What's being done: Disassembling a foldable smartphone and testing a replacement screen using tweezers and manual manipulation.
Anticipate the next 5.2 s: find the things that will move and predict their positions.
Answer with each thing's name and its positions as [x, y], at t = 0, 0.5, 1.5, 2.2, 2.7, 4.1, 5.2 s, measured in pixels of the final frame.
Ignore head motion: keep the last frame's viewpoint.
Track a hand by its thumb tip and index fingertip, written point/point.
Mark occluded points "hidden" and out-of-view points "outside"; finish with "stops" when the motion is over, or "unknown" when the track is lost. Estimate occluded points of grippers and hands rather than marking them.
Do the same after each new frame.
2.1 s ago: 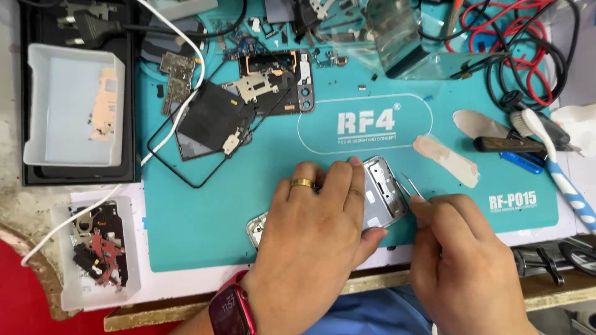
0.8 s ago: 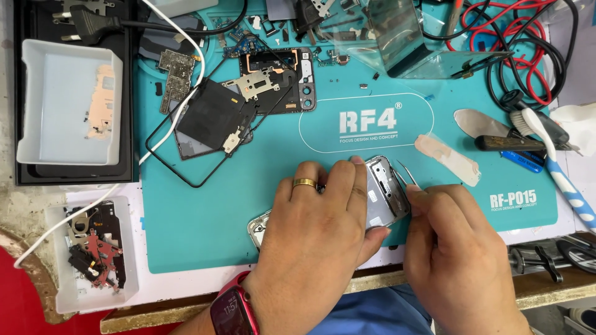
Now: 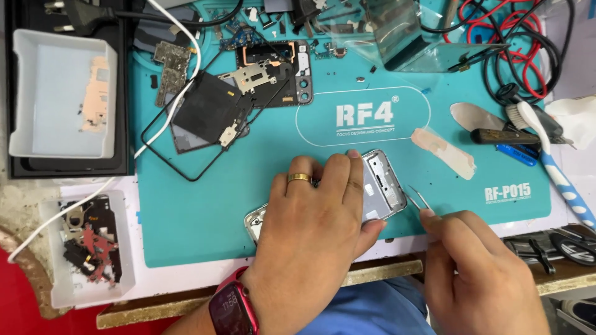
silver foldable phone frame: [363, 191] [362, 190] [322, 211] [356, 203] [359, 207] [367, 208] [360, 206]
curved metal tweezers: [424, 207] [417, 191] [509, 203] [457, 211] [456, 211] [450, 220] [431, 173]
left hand: [382, 224]/[350, 152] [381, 226]/[352, 153] outside [352, 243]/[367, 172] [358, 237]/[362, 172] [360, 229]/[361, 182] [383, 238]/[385, 184]
right hand: [445, 236]/[426, 226] [438, 223]/[421, 221] [510, 228]/[513, 224] [491, 214]/[457, 200] [476, 221]/[433, 210] [474, 234]/[435, 220] [459, 186]/[432, 180]

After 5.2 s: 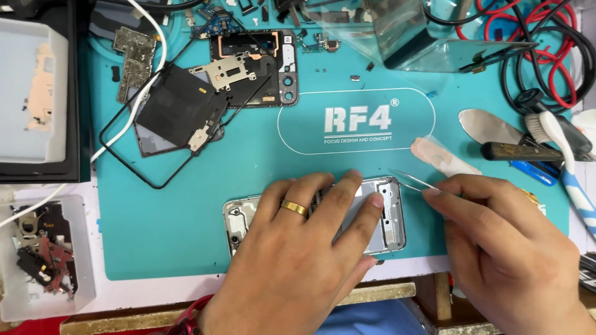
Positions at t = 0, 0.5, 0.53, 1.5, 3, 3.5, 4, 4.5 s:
silver foldable phone frame: [349, 220] [346, 220] [345, 220] [372, 218] [318, 221] [338, 222] stops
curved metal tweezers: [431, 189] [447, 192] [447, 194] [436, 180] [491, 200] [468, 200] [434, 187] [436, 195]
left hand: [371, 259]/[376, 200] [377, 257]/[373, 199] [382, 252]/[372, 199] [374, 264]/[369, 184] [410, 271]/[385, 170] [351, 282]/[338, 209] [337, 272]/[329, 196] [335, 272]/[325, 199]
right hand: [463, 205]/[432, 198] [464, 212]/[449, 205] [464, 215]/[450, 207] [462, 195]/[431, 185] [503, 220]/[496, 212] [495, 223]/[487, 198] [463, 211]/[432, 191] [458, 212]/[428, 198]

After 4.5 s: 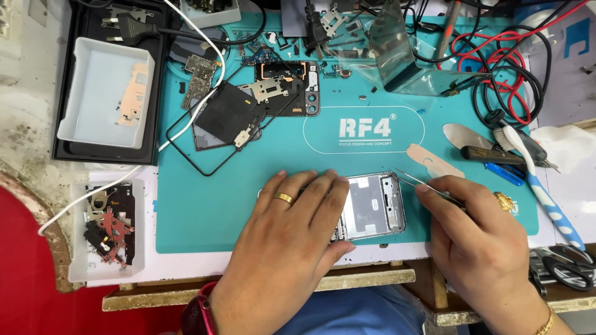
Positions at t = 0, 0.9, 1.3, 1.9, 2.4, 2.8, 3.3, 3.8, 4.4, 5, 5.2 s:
silver foldable phone frame: [350, 207] [351, 207] [350, 205] [348, 206] [348, 208] [352, 206] [335, 210] stops
curved metal tweezers: [428, 188] [422, 180] [419, 175] [418, 178] [421, 192] [457, 190] [482, 252] [505, 222] [501, 202] [513, 212] [513, 212]
left hand: [350, 248]/[345, 183] [350, 251]/[347, 178] [349, 253]/[347, 176] [350, 250]/[346, 178] [353, 248]/[343, 175] [353, 251]/[349, 175] [395, 297]/[398, 273] [455, 295]/[463, 256] [401, 305]/[407, 312] [297, 263]/[276, 215] [323, 256]/[310, 187]
right hand: [446, 201]/[422, 190] [446, 197]/[422, 184] [445, 194]/[421, 182] [445, 195]/[421, 185] [457, 209]/[426, 190] [475, 208]/[470, 196] [491, 265]/[484, 251] [505, 225]/[512, 213] [512, 216]/[513, 201] [413, 256]/[417, 209] [435, 278]/[425, 260]

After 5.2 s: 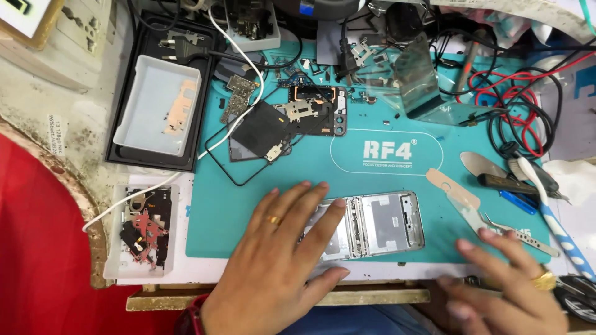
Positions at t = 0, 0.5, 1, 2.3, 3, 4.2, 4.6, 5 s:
silver foldable phone frame: [355, 227] [373, 225] [378, 225] [319, 218] stops
flexible foldable replacement screen: [428, 100] [428, 100] [426, 99] [430, 216] [515, 256] [385, 319] [395, 324] [403, 307]
left hand: [346, 270]/[340, 204] [363, 259]/[385, 200] [369, 258]/[397, 202] [417, 302]/[409, 293] outside/[402, 272] [317, 329]/[274, 241] outside/[297, 254] [332, 321]/[299, 234]
right hand: [453, 299]/[442, 281] [575, 177]/outside [456, 119]/[457, 108] [458, 259]/[474, 238] [532, 329]/[497, 286] outside/[478, 277] [497, 262]/[417, 236] [448, 292]/[461, 237]

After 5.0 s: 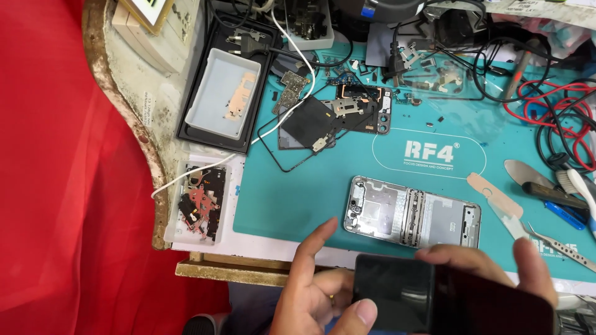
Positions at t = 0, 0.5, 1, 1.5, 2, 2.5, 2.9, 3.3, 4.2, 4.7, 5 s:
flexible foldable replacement screen: [435, 298] [443, 221] [417, 215] [421, 220] [419, 218] [425, 225] stops
left hand: [369, 294]/[337, 218] [345, 262]/[364, 239] [320, 225]/[329, 219] [320, 215]/[334, 209] [322, 215]/[333, 209] [326, 219]/[335, 208] [325, 216]/[336, 211] stops
right hand: [484, 284]/[499, 235] [423, 256]/[530, 150] [403, 256]/[487, 145] [394, 248]/[424, 185] [392, 243]/[425, 183] [402, 253]/[422, 193] [402, 262]/[423, 194] stops

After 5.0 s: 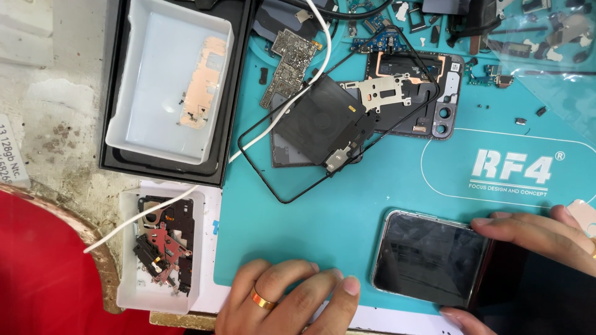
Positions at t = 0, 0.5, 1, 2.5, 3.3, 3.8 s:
left hand: [342, 279]/[356, 279] [342, 278]/[356, 279] [341, 279]/[357, 278] [377, 301]/[390, 276] [370, 301]/[389, 273] [381, 284]/[387, 270]
right hand: [442, 313]/[483, 223] [441, 313]/[483, 222] [442, 314]/[480, 221] [442, 315]/[481, 224] [449, 326]/[496, 218] [501, 275]/[498, 235]

